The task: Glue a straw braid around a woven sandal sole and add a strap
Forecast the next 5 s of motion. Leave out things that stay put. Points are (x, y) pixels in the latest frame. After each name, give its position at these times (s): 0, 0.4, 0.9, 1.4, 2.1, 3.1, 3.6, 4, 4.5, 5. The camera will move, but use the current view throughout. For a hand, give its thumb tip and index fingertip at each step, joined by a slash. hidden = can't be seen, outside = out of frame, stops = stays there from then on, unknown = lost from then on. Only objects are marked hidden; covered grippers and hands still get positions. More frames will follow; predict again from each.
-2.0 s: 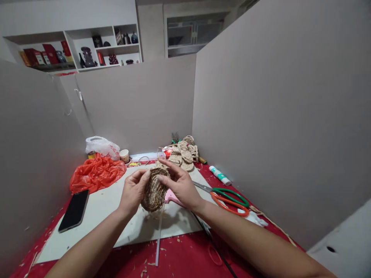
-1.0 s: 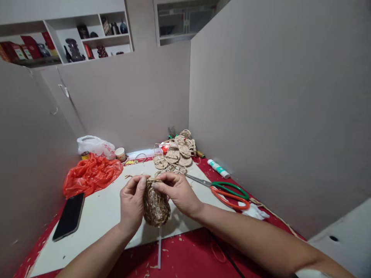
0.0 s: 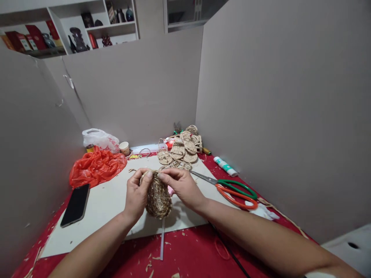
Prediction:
woven straw sandal sole: (158, 195) (147, 199) (149, 209) (156, 185) (174, 189) (153, 174) (155, 178) (159, 169) (156, 172) (154, 181)
left hand: (152, 173)/(152, 175) (150, 172)/(150, 178) (148, 167)/(163, 165) (143, 162)/(157, 161) (168, 182)/(174, 187) (154, 172)/(158, 174) (156, 174)/(160, 178) (152, 169)/(159, 173) (154, 171)/(159, 176) (158, 175)/(163, 175)
right hand: (157, 177)/(156, 178) (156, 182)/(154, 180) (150, 203)/(152, 207) (159, 175)/(156, 179) (176, 159)/(158, 161) (159, 176)/(163, 182) (159, 177)/(169, 188) (163, 169)/(168, 180) (161, 171)/(165, 183) (158, 178)/(162, 190)

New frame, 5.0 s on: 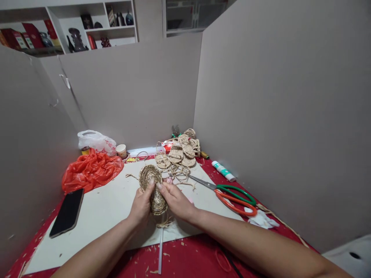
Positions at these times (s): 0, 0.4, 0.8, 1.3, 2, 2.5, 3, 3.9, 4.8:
woven straw sandal sole: (153, 189) (153, 189) (144, 181) (153, 176) stops
loose straw braid strand: (163, 224) (163, 224) (163, 224) (163, 224) (163, 224) (163, 224) (163, 224) (163, 224) (155, 212)
left hand: (156, 181)/(161, 181) (157, 181)/(161, 180) (149, 177)/(152, 179) (137, 180)/(137, 182) (156, 186)/(157, 191) (153, 192)/(154, 195) (153, 189)/(155, 196) (160, 198)/(163, 198) (150, 185)/(148, 188)
right hand: (156, 185)/(160, 196) (154, 185)/(158, 195) (151, 190)/(153, 196) (161, 183)/(163, 190) (153, 186)/(159, 197) (152, 191)/(161, 205) (159, 194)/(168, 205) (160, 199)/(168, 209) (160, 219)/(161, 216)

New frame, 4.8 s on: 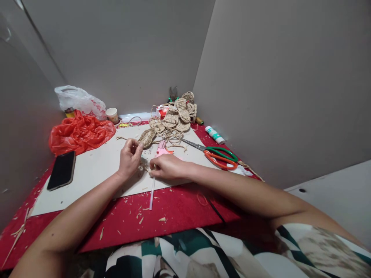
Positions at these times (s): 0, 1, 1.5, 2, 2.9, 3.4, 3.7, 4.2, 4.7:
pink hot glue gun: (163, 151) (163, 151) (159, 154) (167, 145) (200, 104) (191, 132) (190, 133) (196, 136) (197, 135)
black smartphone: (62, 170) (62, 170) (62, 170) (62, 170) (62, 170) (62, 170) (64, 170) (30, 221) (18, 238)
loose straw braid strand: (147, 168) (155, 137) (152, 137) stops
left hand: (143, 144)/(141, 148) (147, 150)/(140, 163) (145, 152)/(146, 150) (144, 152)/(145, 145) (149, 155)/(152, 148) (123, 149)/(120, 137) (80, 162)/(61, 151) (49, 196)/(36, 181) (81, 167)/(74, 153)
right hand: (151, 173)/(153, 171) (161, 135)/(161, 137) (165, 159)/(170, 153) (176, 149)/(174, 145) (204, 109)/(202, 106) (199, 136)/(197, 132) (195, 137)/(197, 133) (198, 140)/(197, 133) (200, 141)/(199, 134)

